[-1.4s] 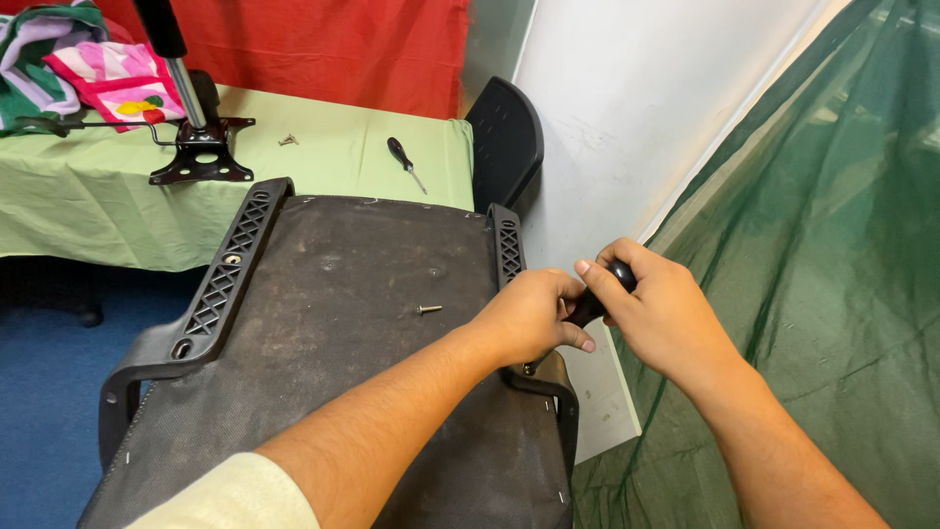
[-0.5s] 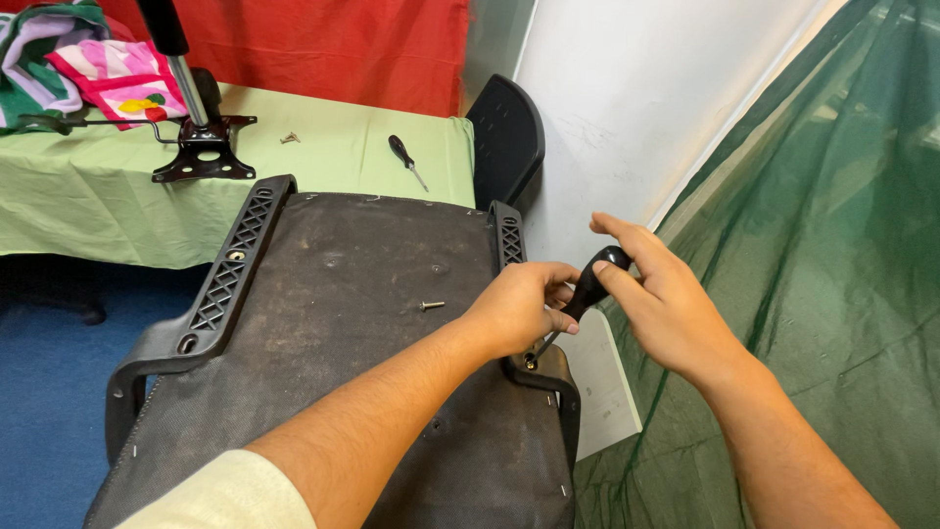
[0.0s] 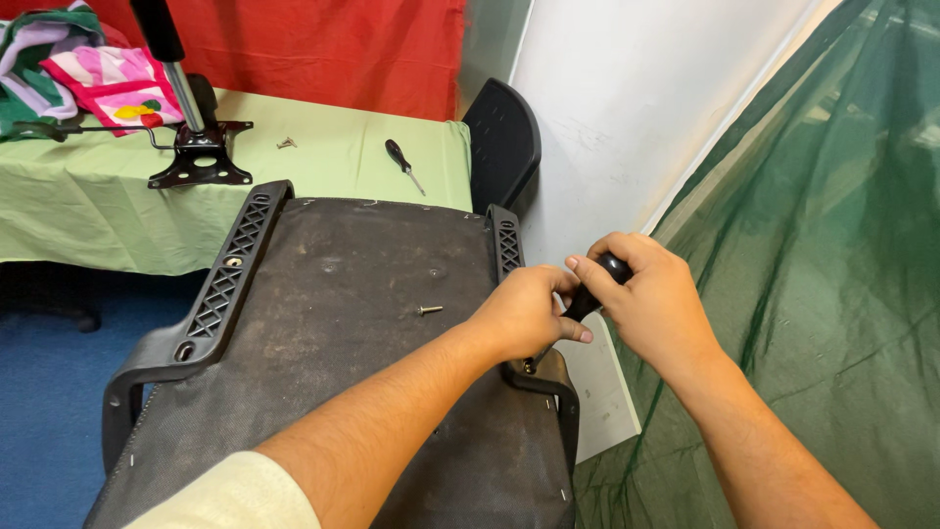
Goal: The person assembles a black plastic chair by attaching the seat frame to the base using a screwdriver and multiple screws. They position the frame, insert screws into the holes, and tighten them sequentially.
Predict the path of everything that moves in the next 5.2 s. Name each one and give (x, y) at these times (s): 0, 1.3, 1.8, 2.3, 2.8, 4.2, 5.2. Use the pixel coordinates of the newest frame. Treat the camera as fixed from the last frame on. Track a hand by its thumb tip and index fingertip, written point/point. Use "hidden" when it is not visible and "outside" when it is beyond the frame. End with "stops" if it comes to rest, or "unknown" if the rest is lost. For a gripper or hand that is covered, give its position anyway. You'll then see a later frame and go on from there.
left hand: (586, 343)/(573, 308) (568, 333)/(570, 307) (570, 325)/(574, 294) (579, 341)/(573, 302) (565, 328)/(570, 294) (553, 333)/(557, 297) (574, 334)/(559, 298)
right hand: (575, 264)/(589, 268) (569, 284)/(561, 250) (595, 270)/(584, 220) (578, 281)/(598, 274) (569, 273)/(589, 258) (565, 287)/(564, 259) (564, 263)/(577, 266)

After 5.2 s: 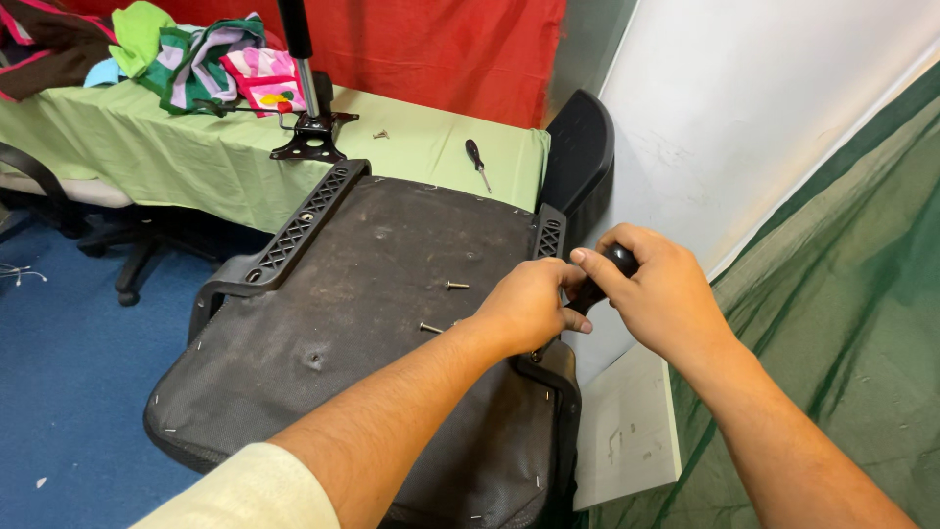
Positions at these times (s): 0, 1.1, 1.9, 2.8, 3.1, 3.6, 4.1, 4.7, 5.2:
left hand: (589, 333)/(583, 297) (577, 324)/(594, 299) (568, 323)/(585, 297) (591, 331)/(588, 293) (577, 319)/(585, 284) (573, 339)/(585, 300) (582, 327)/(592, 296) stops
right hand: (584, 258)/(602, 265) (592, 282)/(609, 257) (571, 286)/(600, 255) (575, 269)/(611, 254) (587, 260)/(603, 217) (581, 275)/(608, 251) (587, 278)/(609, 236) (607, 280)/(604, 241) (605, 280)/(602, 240)

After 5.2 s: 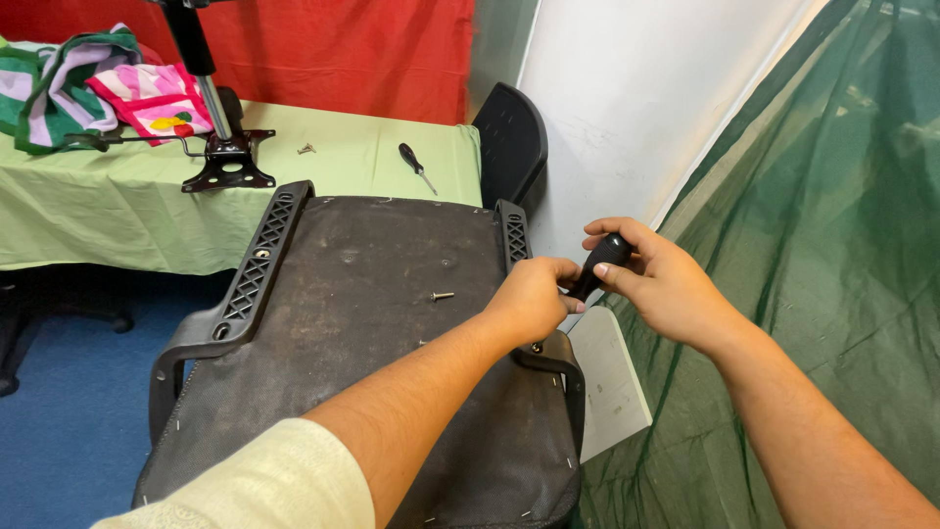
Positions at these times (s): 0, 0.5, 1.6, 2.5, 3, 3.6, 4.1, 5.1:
large black-handled screwdriver: (586, 282) (585, 292) (579, 288) (577, 284) (572, 280) (566, 280) (567, 275) (556, 271)
left hand: (583, 306)/(585, 280) (593, 324)/(589, 292) (577, 318)/(572, 291) (576, 315)/(571, 291) (587, 309)/(580, 284) (569, 308)/(577, 287) (579, 316)/(564, 292) (568, 308)/(560, 293)
right hand: (600, 267)/(588, 231) (577, 269)/(604, 261) (595, 277)/(574, 245) (585, 268)/(571, 242) (562, 259)/(586, 249) (565, 262)/(574, 238) (570, 263)/(562, 234) (565, 258)/(551, 210)

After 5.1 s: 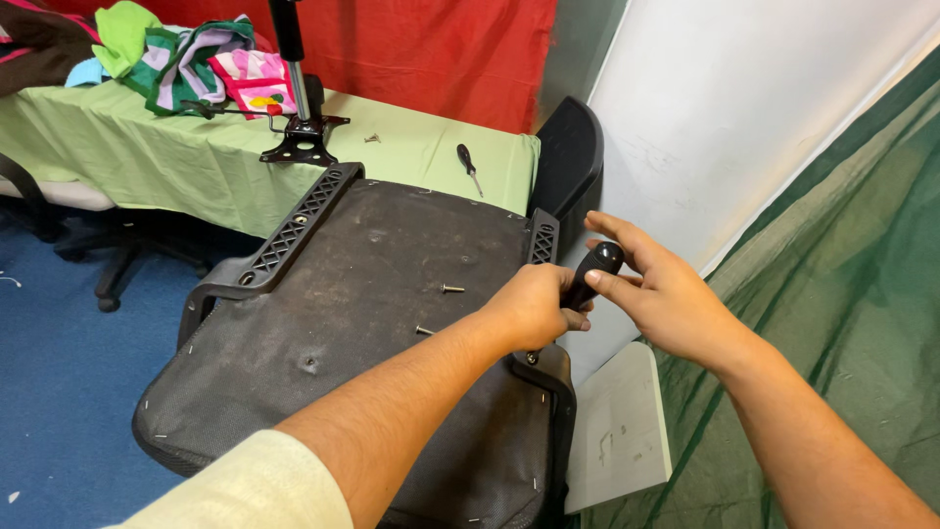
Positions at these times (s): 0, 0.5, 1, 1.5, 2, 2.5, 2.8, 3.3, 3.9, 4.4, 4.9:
large black-handled screwdriver: (582, 287) (574, 289) (580, 290) (594, 293) stops
left hand: (588, 327)/(584, 311) (589, 338)/(570, 308) (586, 328)/(585, 316) (603, 337)/(594, 303) (596, 328)/(604, 311) (596, 339)/(600, 318) (607, 343)/(596, 308) (600, 335)/(591, 315) (589, 338)/(597, 319) (599, 338)/(592, 316) (603, 336)/(597, 315)
right hand: (589, 273)/(586, 224) (572, 272)/(584, 246) (598, 280)/(584, 236) (599, 277)/(617, 249) (603, 281)/(597, 244) (611, 285)/(608, 243) (607, 289)/(607, 246) (594, 284)/(608, 251) (595, 291)/(609, 256) (607, 293)/(603, 244) (611, 288)/(604, 242)

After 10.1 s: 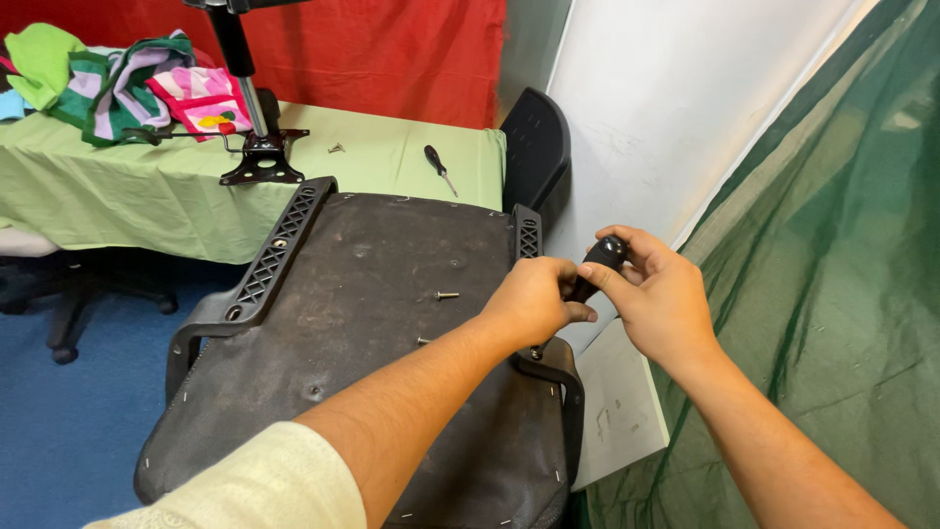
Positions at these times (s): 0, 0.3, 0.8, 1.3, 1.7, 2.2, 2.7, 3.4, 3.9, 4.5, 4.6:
large black-handled screwdriver: (586, 284) (581, 282) (577, 284) (590, 291) (592, 302) (563, 365) (527, 328) (525, 328) (522, 344) (492, 348) (498, 346)
left hand: (594, 321)/(584, 289) (593, 319)/(582, 288) (588, 320)/(579, 305) (595, 324)/(598, 310) (578, 326)/(585, 301) (451, 335)/(457, 324) (453, 353)/(452, 337) (463, 350)/(465, 337) (467, 333)/(465, 333) (456, 330)/(464, 331) (457, 333)/(464, 333)
right hand: (586, 268)/(598, 237) (589, 277)/(590, 228) (586, 269)/(589, 230) (591, 274)/(612, 247) (591, 283)/(602, 267) (529, 343)/(534, 331) (502, 336)/(521, 335) (506, 341)/(525, 329) (490, 329)/(503, 330) (447, 327)/(454, 321) (452, 327)/(459, 320)

